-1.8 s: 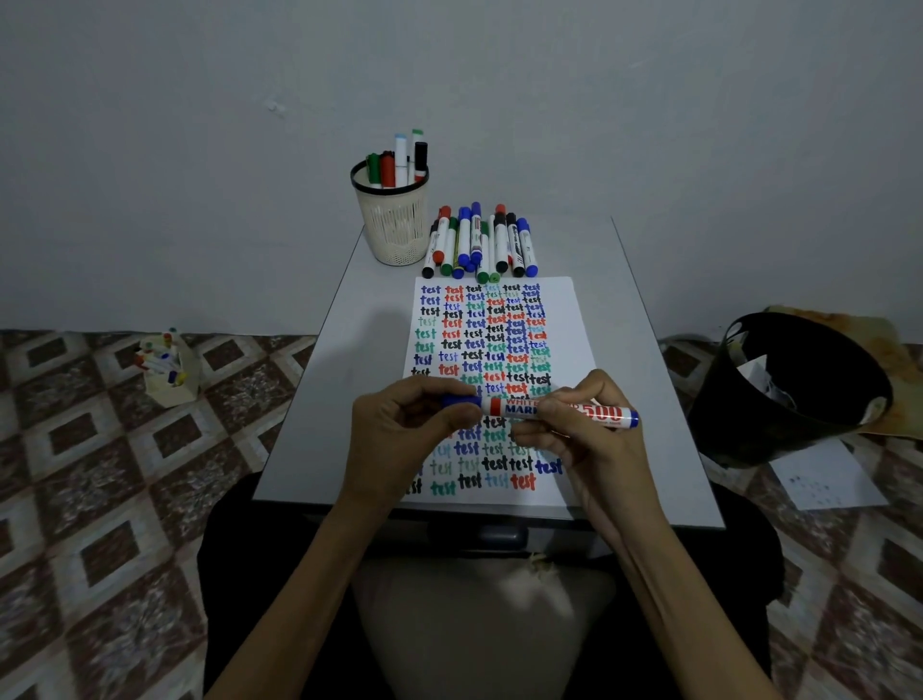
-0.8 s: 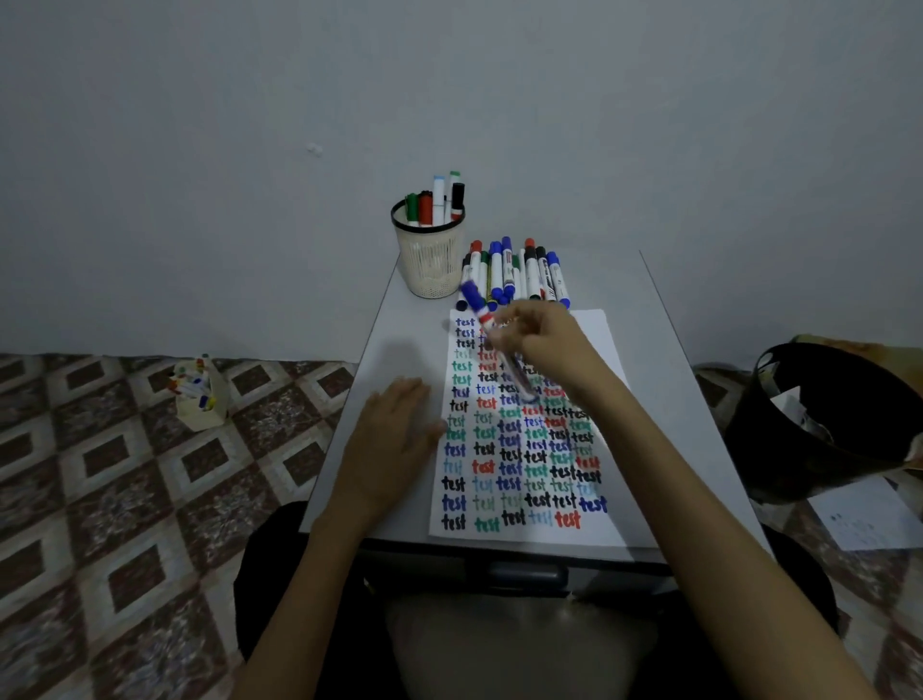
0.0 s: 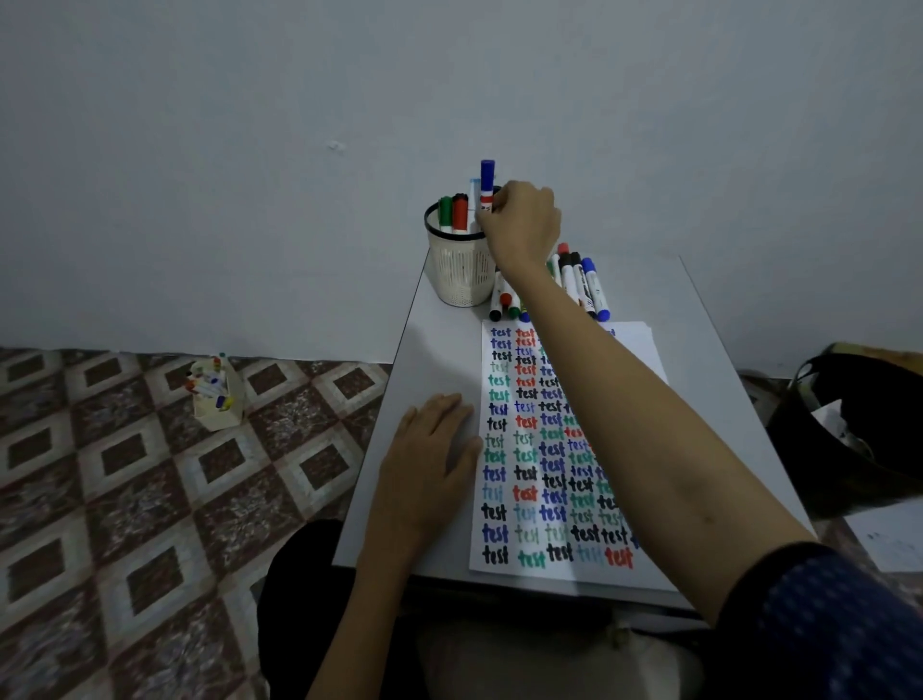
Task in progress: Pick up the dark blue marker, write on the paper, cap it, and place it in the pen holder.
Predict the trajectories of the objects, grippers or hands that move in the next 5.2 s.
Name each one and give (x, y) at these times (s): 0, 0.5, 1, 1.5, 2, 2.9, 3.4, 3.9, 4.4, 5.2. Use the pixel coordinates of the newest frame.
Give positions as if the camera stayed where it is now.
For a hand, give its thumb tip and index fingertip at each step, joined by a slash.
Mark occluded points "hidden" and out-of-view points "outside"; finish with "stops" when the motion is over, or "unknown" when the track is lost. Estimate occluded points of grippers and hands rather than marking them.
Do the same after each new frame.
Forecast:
white marker with blue cap: (596, 290) (591, 274) (620, 274) (581, 427) (640, 449) (753, 520) (730, 534) (721, 537) (725, 539) (746, 536)
left hand: (480, 436)/(468, 397) (479, 437)/(468, 398) (478, 436)/(466, 400) (541, 449)/(534, 410) (608, 465)/(620, 434) (539, 499)/(534, 457) (531, 496)/(522, 450) stops
right hand: (489, 207)/(495, 208) (595, 272)/(602, 259) (631, 276)/(631, 273) (612, 375)/(586, 387) (594, 438)/(600, 446) (645, 499)/(680, 510) (635, 518)/(678, 540) (631, 519)/(672, 539) (636, 521)/(680, 542) (648, 519)/(688, 544)

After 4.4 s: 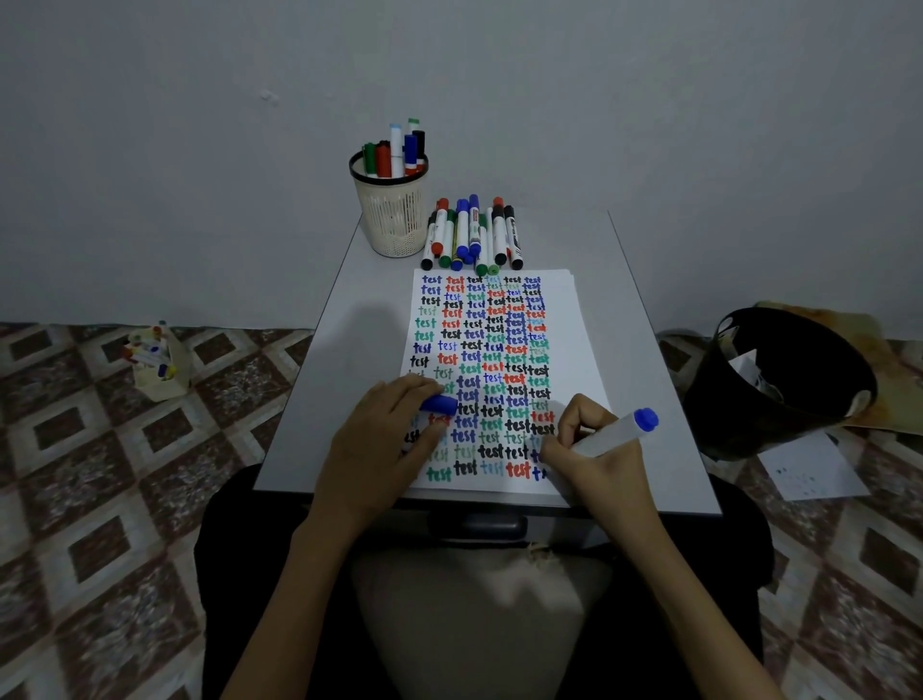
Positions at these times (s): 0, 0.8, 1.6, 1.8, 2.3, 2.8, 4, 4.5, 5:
white marker with blue cap: (604, 439) (621, 434) (648, 421) (596, 403) (552, 412) (515, 418) (398, 138) (394, 162) (394, 162)
left hand: (445, 420)/(438, 382) (445, 420)/(438, 383) (441, 415)/(441, 386) (437, 405)/(441, 386) (463, 409)/(472, 387) (456, 399)/(466, 383) (421, 395)/(409, 345) stops
right hand: (540, 438)/(572, 449) (549, 434)/(581, 452) (578, 396)/(614, 412) (566, 396)/(560, 384) (540, 410)/(556, 405) (502, 427)/(501, 415) (389, 143)/(411, 139) (578, 258)/(582, 258) (578, 325)/(586, 295)

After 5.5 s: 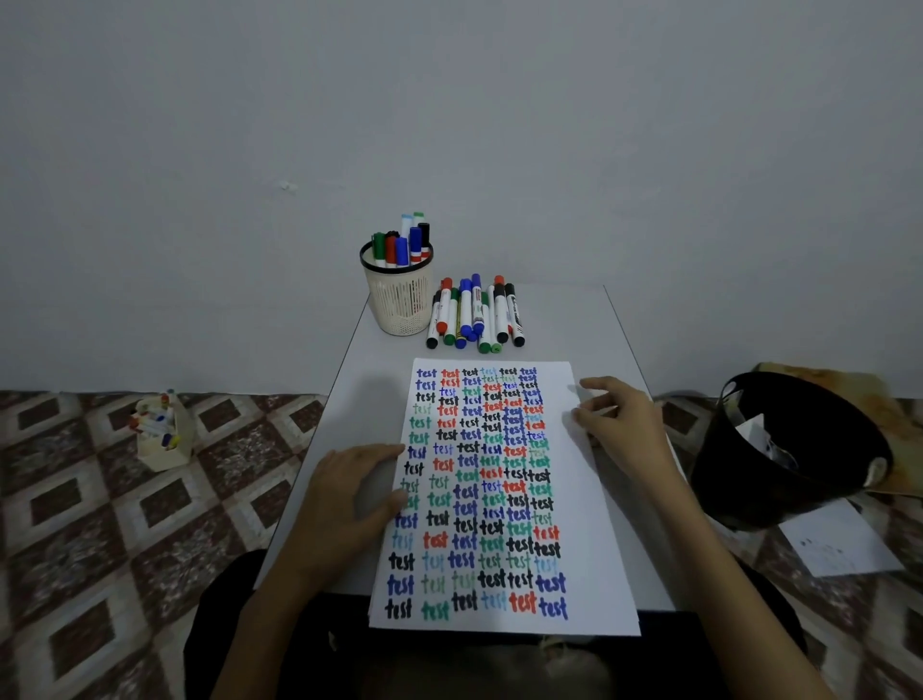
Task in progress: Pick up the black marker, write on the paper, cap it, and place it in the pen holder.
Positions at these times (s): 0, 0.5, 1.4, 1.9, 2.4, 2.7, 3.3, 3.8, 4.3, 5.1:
white marker with black cap: (515, 315) (515, 315) (523, 429) (538, 430) (654, 388) (612, 356) (589, 329) stops
left hand: (407, 487)/(402, 441) (419, 477)/(416, 428) (490, 450)/(500, 470) (515, 466)/(525, 477) (451, 453)/(459, 429) (443, 464)/(449, 428) (442, 463)/(453, 434) stops
right hand: (574, 406)/(579, 380) (508, 341)/(516, 329) (530, 408)/(511, 406) (520, 425)/(513, 456) (614, 362)/(635, 377) (570, 346)/(577, 345) (548, 349)/(563, 344) stops

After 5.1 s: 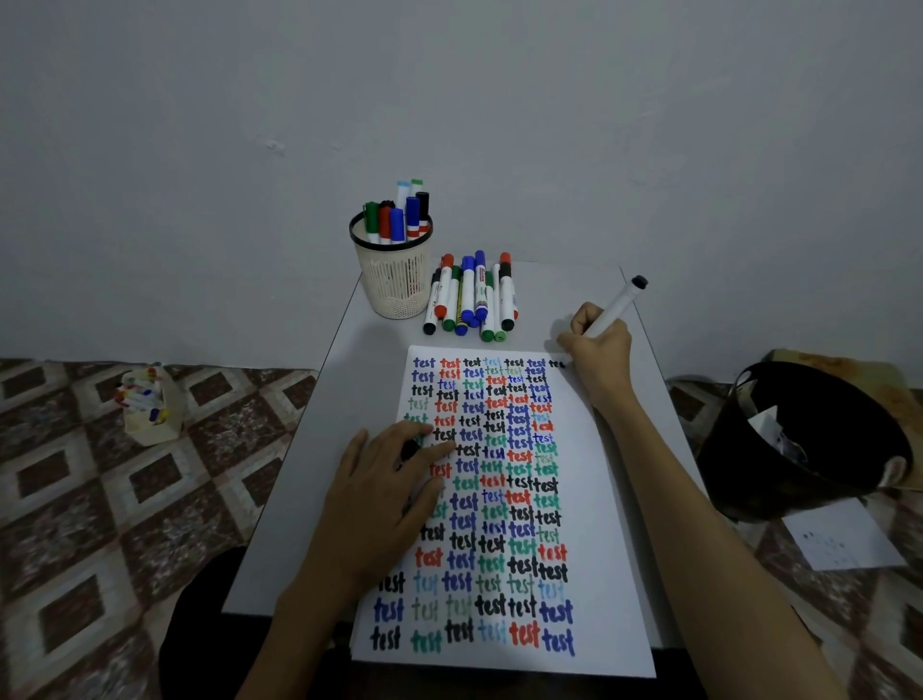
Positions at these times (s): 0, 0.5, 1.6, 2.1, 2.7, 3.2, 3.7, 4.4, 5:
white marker with black cap: (606, 318) (611, 320) (560, 417) (526, 464) (502, 480) (474, 482) (449, 345) (412, 202) (391, 214)
left hand: (437, 472)/(449, 441) (436, 472)/(448, 441) (413, 464)/(423, 435) (445, 472)/(452, 444) (435, 477)/(443, 454) (419, 472)/(426, 449) (411, 445)/(388, 389) (411, 456)/(400, 398) (409, 456)/(400, 398)
right hand: (564, 340)/(579, 338) (571, 334)/(583, 335) (538, 417)/(547, 407) (515, 462)/(524, 453) (502, 487)/(496, 458) (477, 475)/(474, 466) (446, 357)/(444, 337) (397, 220)/(422, 223) (499, 299)/(514, 282)

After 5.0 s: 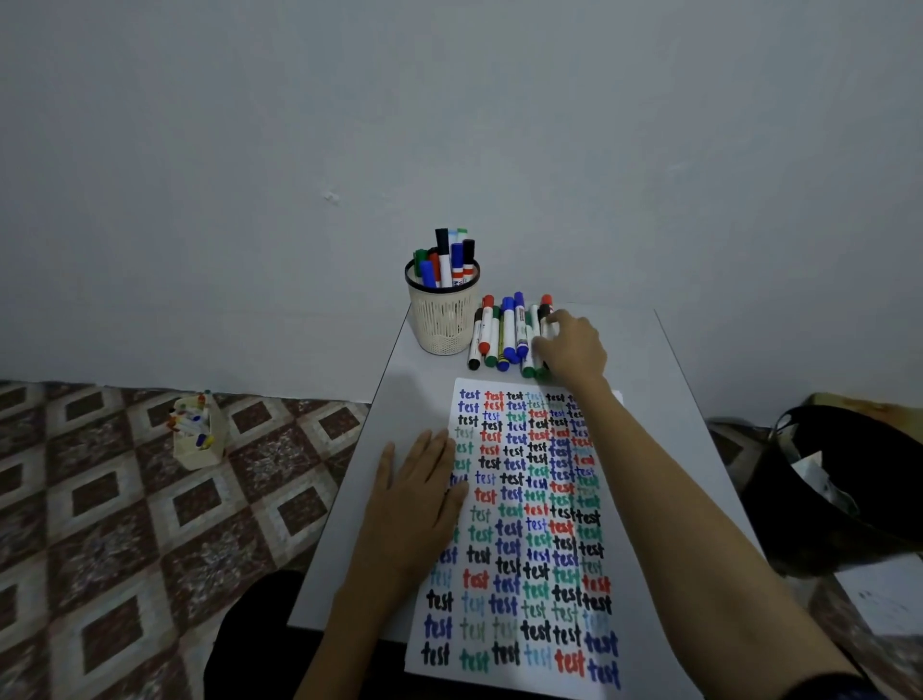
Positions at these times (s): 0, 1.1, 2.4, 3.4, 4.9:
black-capped whiteboard marker with lettering: (547, 331) (554, 476) (656, 370) (630, 371) (648, 366)
left hand: (463, 482)/(450, 428) (527, 501)/(547, 472) (494, 514)/(497, 479) stops
right hand: (539, 337)/(552, 321) (519, 481)/(519, 480) (593, 376)/(619, 380) (589, 383)/(602, 385) (608, 379)/(622, 380)

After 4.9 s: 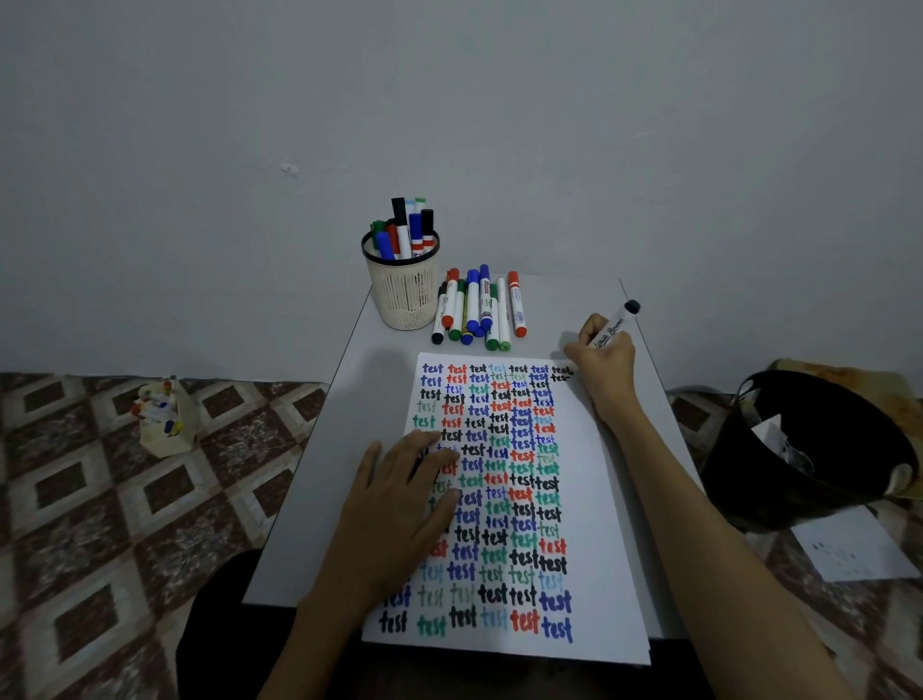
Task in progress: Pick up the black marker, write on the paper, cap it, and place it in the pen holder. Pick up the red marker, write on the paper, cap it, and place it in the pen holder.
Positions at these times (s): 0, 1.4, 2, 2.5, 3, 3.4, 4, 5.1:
black-capped whiteboard marker with lettering: (607, 333) (534, 447) (505, 497) (486, 483) (459, 219) (415, 221) (423, 235) (423, 235)
white marker with red cap: (516, 305) (516, 305) (516, 305) (516, 305) (516, 305) (516, 305) hidden (528, 461)
left hand: (451, 485)/(455, 453) (452, 474)/(456, 444) (471, 489)/(478, 467) (454, 476)/(461, 453) (397, 453)/(397, 402) (398, 452)/(397, 400) (398, 451)/(398, 401) (487, 482)/(496, 467)
right hand: (570, 349)/(582, 349) (535, 447)/(544, 436) (505, 503)/(505, 491) (472, 490)/(467, 474) (458, 217)/(467, 201) (411, 217)/(426, 209) (469, 220)/(474, 228) (474, 455)/(503, 460)

